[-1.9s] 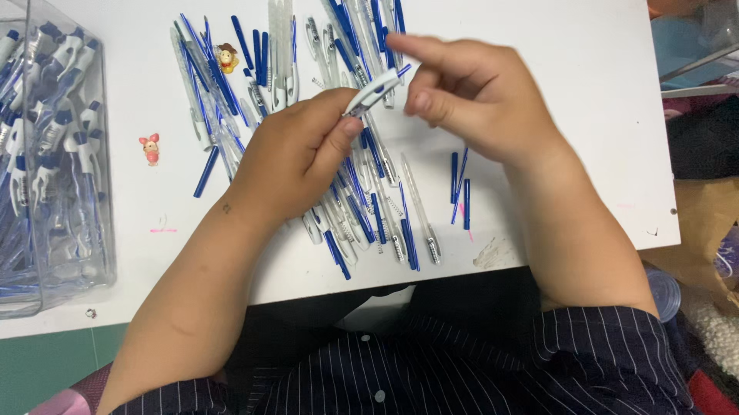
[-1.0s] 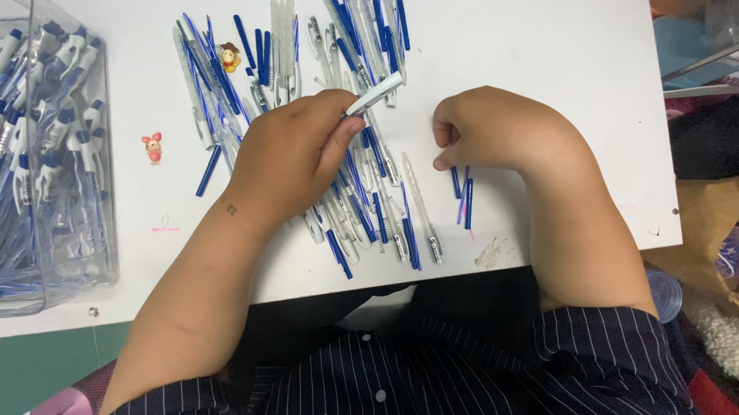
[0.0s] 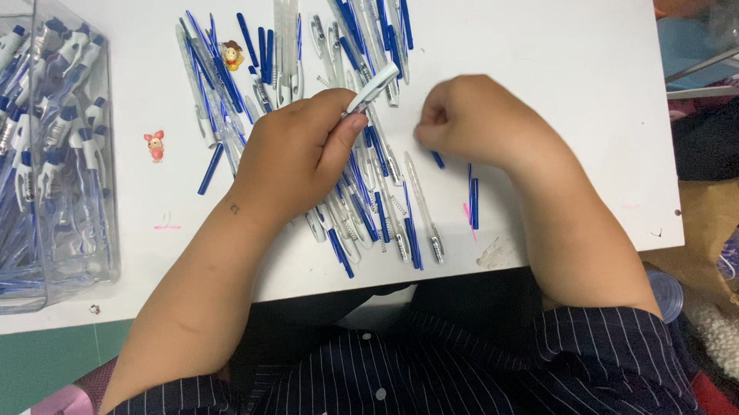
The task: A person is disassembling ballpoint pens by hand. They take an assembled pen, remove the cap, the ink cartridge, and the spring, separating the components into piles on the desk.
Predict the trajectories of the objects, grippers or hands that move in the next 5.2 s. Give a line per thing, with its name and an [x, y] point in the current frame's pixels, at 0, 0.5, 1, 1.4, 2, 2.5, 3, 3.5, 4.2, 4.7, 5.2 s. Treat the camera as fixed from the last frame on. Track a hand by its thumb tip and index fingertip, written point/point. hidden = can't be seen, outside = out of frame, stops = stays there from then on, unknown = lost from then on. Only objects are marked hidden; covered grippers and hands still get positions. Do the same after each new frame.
clear pen barrel with white clip: [352, 110] [362, 123] [358, 120] [357, 119] [357, 120] [358, 121] [362, 130] [363, 130] [315, 78] hidden hidden
blue plunger tube: [434, 153] [439, 71] [432, 62] [421, 67] [412, 78] [409, 80] [417, 86] [412, 89] hidden hidden hidden
left hand: [358, 123]/[349, 123] [367, 135]/[374, 130] [364, 131]/[365, 140] [364, 129]/[353, 142] [363, 131]/[351, 144] [367, 131]/[361, 148] [372, 145]/[375, 152] [373, 145]/[377, 147] [316, 88]/[331, 92] [86, 14]/outside outside
right hand: [424, 133]/[428, 136] [475, 27]/[472, 12] [474, 25]/[481, 16] [438, 54]/[442, 40] [436, 56]/[430, 67] [421, 73]/[409, 73] [426, 77]/[421, 76] [420, 87]/[406, 81] [474, 31]/outside [500, 9]/outside [474, 54]/[504, 73]

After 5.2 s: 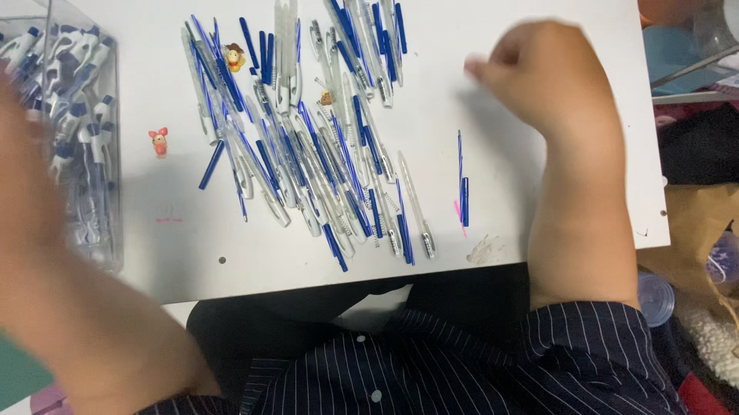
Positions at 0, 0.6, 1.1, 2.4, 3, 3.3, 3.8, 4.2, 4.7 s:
clear pen barrel with white clip: [417, 205] [417, 205] [429, 168] [321, 91] [334, 108] [330, 110] [332, 110] [336, 114] [344, 129]
thin blue ink refill: [461, 172] [461, 172] [467, 166] [444, 54] [394, 179] [389, 180] [387, 183] [470, 79] [478, 64]
blue plunger tube: [465, 202] [465, 202] [497, 188] stops
small metal spring: hidden hidden hidden hidden hidden hidden hidden [417, 119] [418, 79]
left hand: outside/[22, 75] [321, 89]/[317, 105] [390, 153]/[407, 119] [342, 99]/[332, 87] [353, 115]/[334, 127] [353, 115]/[340, 121] [354, 116]/[327, 131] [361, 124]/[359, 132] [373, 136]/[366, 147]
right hand: [470, 64]/[498, 82] [411, 157]/[439, 160] [423, 119]/[429, 137] [457, 63]/[457, 68] [401, 204]/[414, 202] [405, 194]/[412, 199] [398, 195]/[417, 200] [423, 116]/[433, 100] [427, 73]/[440, 66]

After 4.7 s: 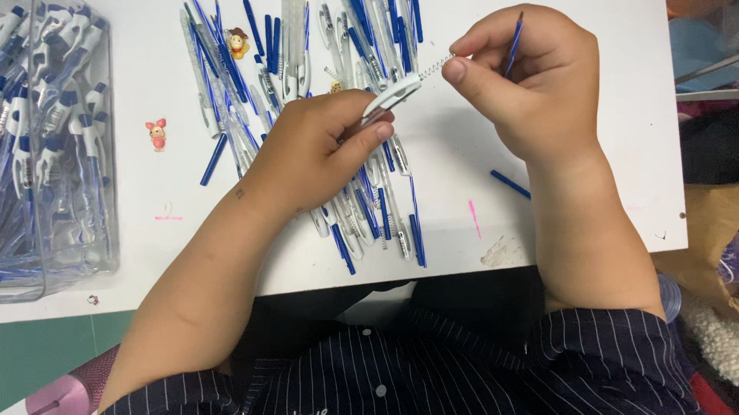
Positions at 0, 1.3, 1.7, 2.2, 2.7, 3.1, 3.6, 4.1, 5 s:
clear pen barrel with white clip: [360, 122] [361, 129] [361, 128] [361, 128] [359, 122] [348, 107] [351, 107] [356, 112] [357, 104]
thin blue ink refill: [513, 52] [518, 47] [509, 40] [441, 78] [353, 128] [344, 112] hidden hidden hidden
blue plunger tube: [512, 184] [512, 184] [512, 184] [512, 184] [512, 184] [512, 184] [497, 175] [438, 64] [452, 64]
left hand: [385, 129]/[377, 140] [386, 130]/[372, 148] [387, 130]/[368, 148] [387, 129]/[374, 147] [381, 129]/[382, 131] [358, 113]/[327, 131] [360, 115]/[357, 115] [372, 119]/[381, 81] [367, 112]/[373, 95]
right hand: [445, 60]/[461, 52] [525, 32]/[453, 36] [506, 26]/[461, 49] [420, 88]/[387, 66] [437, 69]/[432, 55] [495, 164]/[521, 145] [517, 183]/[510, 174] [445, 74]/[428, 61] [463, 75]/[463, 55]

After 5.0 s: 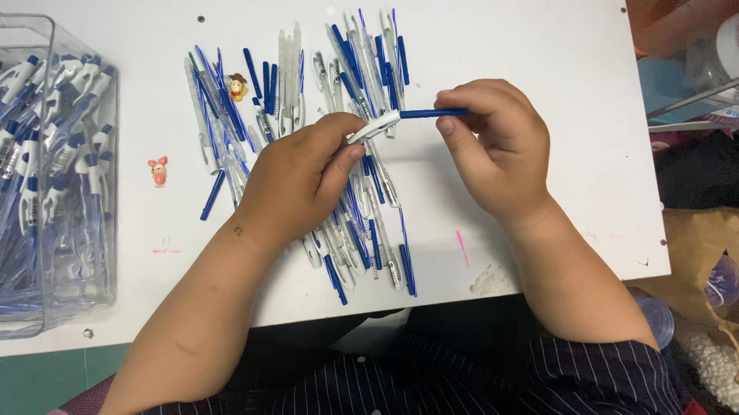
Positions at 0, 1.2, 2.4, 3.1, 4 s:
clear pen barrel with white clip: [348, 142] [356, 147] [361, 159] [372, 178] [374, 179]
blue plunger tube: [430, 113] [410, 128] [417, 127] [420, 136] [420, 139]
left hand: [357, 150]/[363, 133] [360, 157]/[369, 135] [369, 169]/[378, 163] [376, 190]/[408, 165] [380, 189]/[399, 178]
right hand: [444, 117]/[444, 100] [423, 128]/[412, 117] [442, 112]/[423, 118] [423, 141]/[397, 128] [432, 127]/[429, 133]

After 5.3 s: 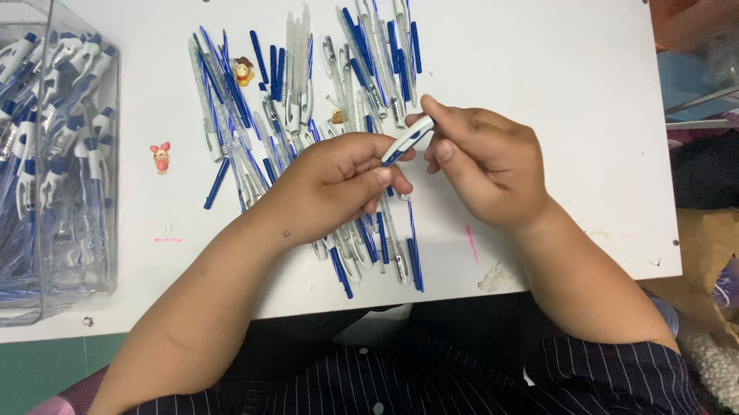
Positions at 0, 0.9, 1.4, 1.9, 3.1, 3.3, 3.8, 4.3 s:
clear pen barrel with white clip: [382, 165] [344, 113] [181, 40] hidden hidden hidden hidden hidden
blue plunger tube: [431, 119] [380, 66] hidden hidden hidden hidden hidden hidden
clear pen barrel with white clip: hidden [388, 157] [388, 157] [388, 157] [394, 156] [355, 119] [316, 85] [318, 86]
blue plunger tube: hidden [386, 172] [386, 172] [386, 172] [386, 172] [386, 172] [385, 161] [384, 154]
left hand: [389, 175]/[410, 162] [348, 116]/[370, 118] [195, 45]/[181, 17] [39, 94]/outside [363, 131]/[387, 139] [356, 125]/[358, 113] [324, 91]/[328, 71] [325, 94]/[328, 71]
right hand: [439, 143]/[430, 104] [474, 84]/[475, 51] [472, 89]/[468, 70] [432, 118]/[426, 112] [406, 159]/[411, 157] [427, 176]/[427, 161] [375, 171]/[360, 156] [363, 161]/[367, 140]

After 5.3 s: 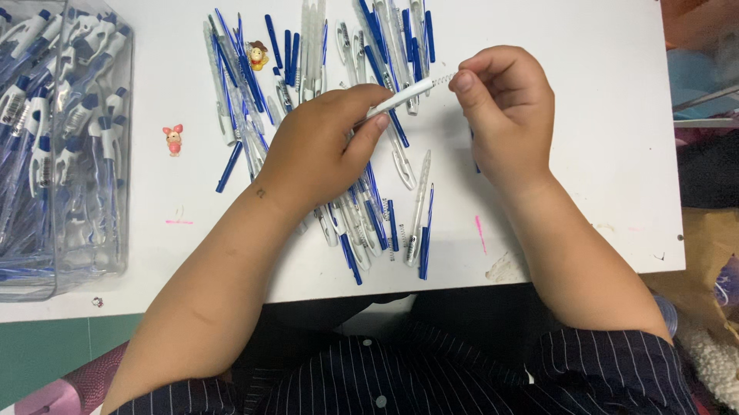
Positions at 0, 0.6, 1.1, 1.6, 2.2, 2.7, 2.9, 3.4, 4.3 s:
clear pen barrel with white clip: [369, 114] [371, 117] [364, 110] [372, 113] [370, 112] [383, 125] [384, 124] [384, 125] [363, 109]
thin blue ink refill: [430, 224] [430, 224] [430, 224] [432, 223] [451, 107] [542, 58] [540, 60] [470, 92] [361, 114]
blue plunger tube: [424, 252] [424, 252] [424, 252] [412, 248] [429, 240] [429, 240] [429, 240] [429, 240] [426, 168]
left hand: [383, 119]/[394, 104] [384, 121]/[398, 108] [378, 115]/[384, 107] [375, 117]/[379, 109] [383, 119]/[391, 106] [392, 131]/[404, 124] [392, 133]/[401, 127] [393, 134]/[403, 130] [378, 116]/[382, 113]
right hand: [460, 73]/[467, 70] [443, 91]/[438, 81] [431, 173]/[423, 178] [457, 198]/[455, 215] [466, 116]/[451, 104] [499, 80]/[510, 67] [497, 81]/[508, 69] [454, 105]/[449, 90] [426, 181]/[417, 171]

